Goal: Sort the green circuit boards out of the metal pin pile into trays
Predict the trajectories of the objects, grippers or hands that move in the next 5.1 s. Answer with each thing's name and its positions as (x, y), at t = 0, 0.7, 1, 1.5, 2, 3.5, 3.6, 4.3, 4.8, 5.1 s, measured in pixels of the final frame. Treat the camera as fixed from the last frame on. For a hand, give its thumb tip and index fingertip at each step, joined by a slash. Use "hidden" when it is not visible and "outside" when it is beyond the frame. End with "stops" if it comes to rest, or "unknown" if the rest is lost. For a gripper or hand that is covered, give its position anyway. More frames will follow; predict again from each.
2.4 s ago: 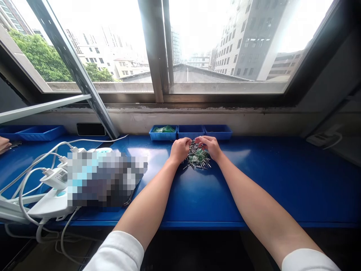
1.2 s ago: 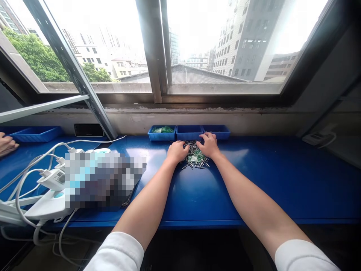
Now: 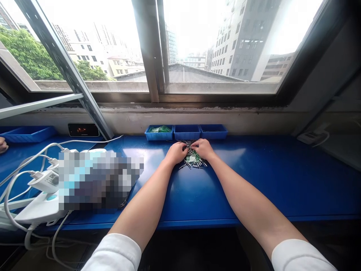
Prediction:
left hand: (188, 149)/(188, 147) (188, 149)/(190, 145) (188, 149)/(190, 146) (188, 149)/(190, 145) (190, 146)/(191, 145) (188, 146)/(186, 144) (190, 148)/(187, 145) (189, 149)/(187, 145) (189, 149)/(187, 146) (189, 146)/(189, 140)
right hand: (192, 147)/(190, 146) (192, 147)/(190, 148) (192, 147)/(189, 147) (194, 145)/(190, 145) (194, 141)/(193, 137) (204, 140)/(204, 131) (202, 141)/(200, 136) (196, 147)/(194, 147) (198, 146)/(193, 145) (195, 141)/(193, 139)

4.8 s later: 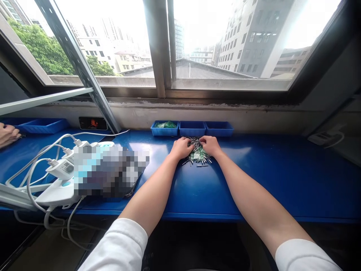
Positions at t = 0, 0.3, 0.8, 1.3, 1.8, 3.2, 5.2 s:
small metal pin: hidden hidden (196, 139) (195, 137) (199, 132) hidden hidden
left hand: (194, 145)/(192, 142) (194, 142)/(194, 136) (197, 144)/(199, 144) (191, 139)/(193, 139) (190, 138)/(189, 133) (194, 145)/(192, 140) unknown
right hand: (202, 142)/(198, 141) (200, 137)/(198, 136) (195, 141)/(198, 131) (198, 137)/(197, 138) (203, 136)/(201, 133) (197, 144)/(198, 142) (198, 144)/(197, 142)

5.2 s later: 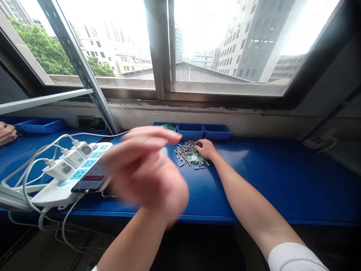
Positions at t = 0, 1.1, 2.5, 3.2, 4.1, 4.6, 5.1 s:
small metal pin: hidden hidden (193, 138) (213, 126) hidden hidden hidden
right hand: (196, 146)/(195, 144) (196, 145)/(194, 145) (200, 138)/(197, 137) (207, 140)/(211, 128) (200, 142)/(201, 137) (196, 146)/(194, 147) (194, 139)/(197, 139)

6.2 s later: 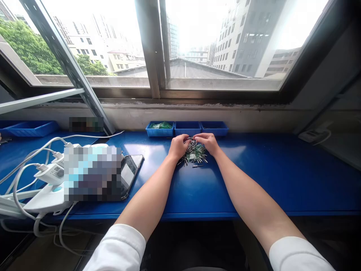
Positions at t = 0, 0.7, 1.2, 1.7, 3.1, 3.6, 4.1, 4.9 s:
small metal pin: (191, 138) (207, 125) (207, 125) hidden hidden hidden hidden hidden
left hand: (190, 140)/(189, 136) (185, 142)/(182, 141) (186, 142)/(183, 142) (187, 142)/(184, 141) (190, 140)/(192, 141) (189, 140)/(192, 140) (188, 139)/(191, 139) (182, 143)/(183, 143)
right hand: (195, 138)/(194, 137) (202, 138)/(206, 127) (202, 138)/(206, 127) (199, 138)/(201, 130) (191, 142)/(189, 140) (195, 137)/(195, 143) (195, 137)/(193, 136) (198, 139)/(205, 127)

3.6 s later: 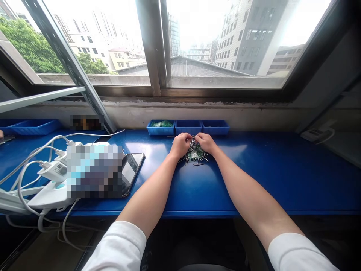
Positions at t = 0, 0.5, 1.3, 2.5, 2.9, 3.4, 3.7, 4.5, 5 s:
small metal pin: hidden hidden hidden hidden (192, 136) (193, 135) (192, 136) (209, 122) (211, 123)
left hand: (190, 139)/(193, 138) (189, 137)/(192, 137) (183, 141)/(184, 141) (186, 141)/(187, 141) (188, 137)/(190, 137) (191, 138)/(192, 137) (189, 137)/(191, 137) (184, 137)/(181, 137) (186, 138)/(182, 139)
right hand: (196, 136)/(196, 142) (196, 135)/(194, 135) (199, 138)/(206, 126) (193, 143)/(192, 142) (195, 137)/(195, 140) (195, 134)/(196, 141) (194, 135)/(194, 136) (204, 133)/(209, 124) (204, 136)/(209, 125)

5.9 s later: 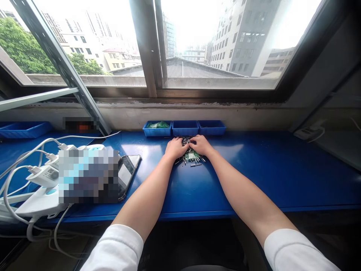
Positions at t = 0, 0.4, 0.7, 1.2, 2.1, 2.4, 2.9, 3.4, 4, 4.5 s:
left hand: (189, 144)/(184, 140) (189, 143)/(184, 140) (188, 143)/(184, 141) (188, 143)/(184, 141) (190, 140)/(190, 139) (188, 138)/(190, 139) (184, 138)/(187, 139) (185, 138)/(188, 139) (184, 140)/(181, 139) (188, 143)/(185, 141)
right hand: (189, 144)/(189, 142) (190, 143)/(188, 143) (190, 140)/(189, 143) (187, 142)/(186, 143) (195, 129)/(195, 135) (192, 131)/(193, 135) (191, 137)/(191, 137) (192, 137)/(191, 136) (201, 138)/(204, 127) (191, 141)/(193, 139)

